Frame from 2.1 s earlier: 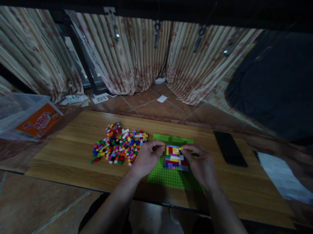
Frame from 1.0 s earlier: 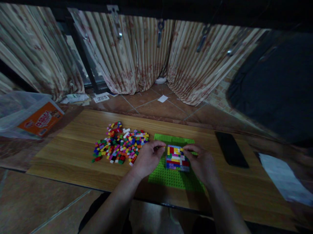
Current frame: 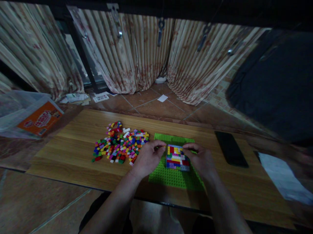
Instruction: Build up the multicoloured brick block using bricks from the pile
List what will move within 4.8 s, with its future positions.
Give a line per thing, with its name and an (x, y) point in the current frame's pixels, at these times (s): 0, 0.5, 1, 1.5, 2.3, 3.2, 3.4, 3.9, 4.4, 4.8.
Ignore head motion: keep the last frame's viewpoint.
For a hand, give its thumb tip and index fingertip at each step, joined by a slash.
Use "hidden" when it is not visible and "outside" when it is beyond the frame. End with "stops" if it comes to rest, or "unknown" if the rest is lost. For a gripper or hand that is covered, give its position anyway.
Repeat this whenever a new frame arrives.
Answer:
small yellow brick: (181, 150) (181, 149) (172, 148) (184, 146) hidden hidden hidden hidden hidden hidden
left hand: (165, 149)/(168, 147) (166, 149)/(170, 147) (174, 148)/(173, 150) (169, 144)/(172, 149) (173, 148)/(177, 147) (176, 148)/(177, 147) (179, 149)/(177, 147) (178, 150)/(179, 149) (179, 149)/(179, 146) (148, 133)/(152, 130)
right hand: (183, 148)/(182, 148) (182, 149)/(182, 148) (176, 153)/(173, 149) (187, 149)/(184, 148) (186, 151)/(182, 152) (185, 151)/(182, 151) (184, 151)/(181, 150) (184, 150)/(183, 149) (185, 149)/(182, 147) (194, 146)/(194, 144)

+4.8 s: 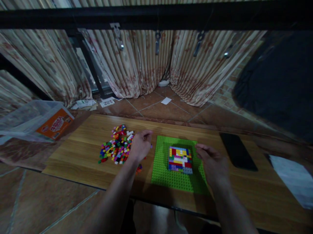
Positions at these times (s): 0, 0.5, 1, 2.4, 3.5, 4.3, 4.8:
small yellow brick: hidden hidden hidden hidden (177, 151) (185, 153) (185, 154)
left hand: (150, 135)/(154, 132) (141, 146)/(150, 145) (145, 142)/(151, 143) (149, 141)/(153, 140) (176, 153)/(179, 153) (170, 148)/(173, 148) (170, 148)/(173, 149)
right hand: (197, 148)/(197, 146) (193, 148)/(193, 146) (192, 148)/(192, 146) (192, 147)/(191, 147) (180, 153)/(177, 153) (187, 155)/(186, 154) (186, 156)/(186, 155)

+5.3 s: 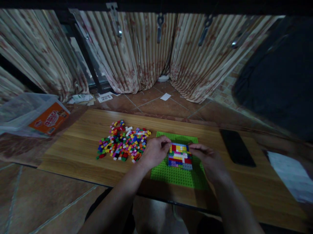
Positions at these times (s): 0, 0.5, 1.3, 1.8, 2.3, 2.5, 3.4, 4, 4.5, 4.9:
small light blue brick: hidden hidden hidden hidden hidden hidden hidden (176, 144) (198, 141) (184, 149)
left hand: (170, 145)/(173, 145) (170, 145)/(172, 145) (168, 158)/(171, 145) (165, 149)/(172, 147) (140, 132)/(142, 125) (134, 135)/(138, 132) (145, 135)/(147, 134) (174, 146)/(177, 145) (167, 139)/(169, 139) (165, 141)/(167, 143)
right hand: (188, 149)/(189, 147) (185, 149)/(185, 149) (192, 147)/(190, 147) (185, 143)/(184, 144) (186, 142)/(186, 143) (186, 143)/(186, 143) (187, 142)/(186, 140) (177, 146)/(172, 141) (199, 143)/(199, 139) (184, 152)/(183, 149)

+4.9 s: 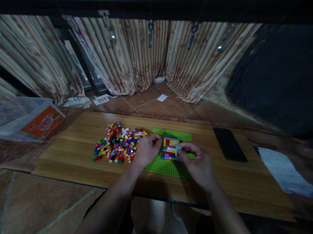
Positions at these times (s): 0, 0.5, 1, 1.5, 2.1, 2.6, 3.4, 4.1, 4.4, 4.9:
small light blue brick: (179, 148) (171, 151) (172, 152) (171, 152) (171, 152) (172, 152) (172, 152) hidden hidden hidden
left hand: (160, 141)/(163, 143) (160, 142)/(162, 144) (160, 143)/(163, 145) (161, 143)/(164, 145) (162, 150)/(165, 154) (166, 154)/(171, 158) (161, 149)/(163, 151) (155, 145)/(159, 147) (157, 146)/(160, 147) (159, 148)/(162, 151)
right hand: (179, 150)/(178, 148) (175, 154)/(171, 153) (176, 156)/(172, 157) (174, 155)/(172, 156) (174, 155)/(172, 151) (176, 154)/(176, 155) (178, 154)/(176, 154) (172, 147)/(182, 139) stops

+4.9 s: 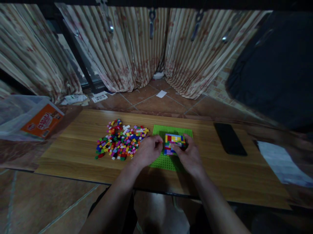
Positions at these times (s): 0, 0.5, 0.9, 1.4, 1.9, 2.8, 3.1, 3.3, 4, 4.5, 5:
long red brick: hidden hidden hidden hidden hidden hidden hidden hidden hidden (123, 133) (147, 144)
left hand: (161, 145)/(164, 147) (158, 143)/(162, 143) (148, 144)/(151, 144) (135, 137)/(141, 138) (150, 191)/(157, 186) (132, 171)/(139, 173) (135, 171)/(140, 173) (136, 171)/(141, 173) (133, 169)/(139, 171) (122, 154)/(125, 149) (146, 142)/(149, 147)
right hand: (172, 144)/(182, 134) (192, 137)/(192, 136) (190, 140)/(191, 137) (147, 142)/(148, 138) (114, 143)/(111, 139) (127, 136)/(129, 135) (126, 136)/(126, 138) (126, 135)/(124, 137) (121, 133)/(119, 131) (126, 135)/(124, 134) (146, 148)/(152, 144)

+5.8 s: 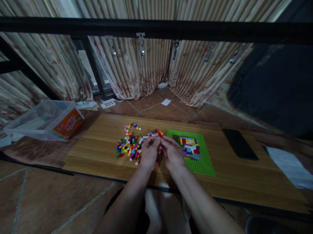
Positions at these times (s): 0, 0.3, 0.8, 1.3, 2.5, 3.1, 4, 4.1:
long red brick: (160, 136) (157, 134) (170, 150) (170, 150) (209, 168) (192, 151) (196, 152) (196, 152)
left hand: (162, 137)/(160, 140) (159, 136)/(158, 139) (155, 139)/(157, 140) (155, 140)/(156, 139) (173, 143)/(175, 142) (180, 144)/(182, 145) (188, 151)/(189, 155) (188, 151)/(189, 156)
right hand: (160, 138)/(163, 136) (157, 139)/(161, 136) (176, 152)/(177, 147) (180, 160)/(175, 156) (211, 173)/(209, 166) (198, 153)/(191, 152) (209, 152)/(206, 151) (208, 152)/(205, 151)

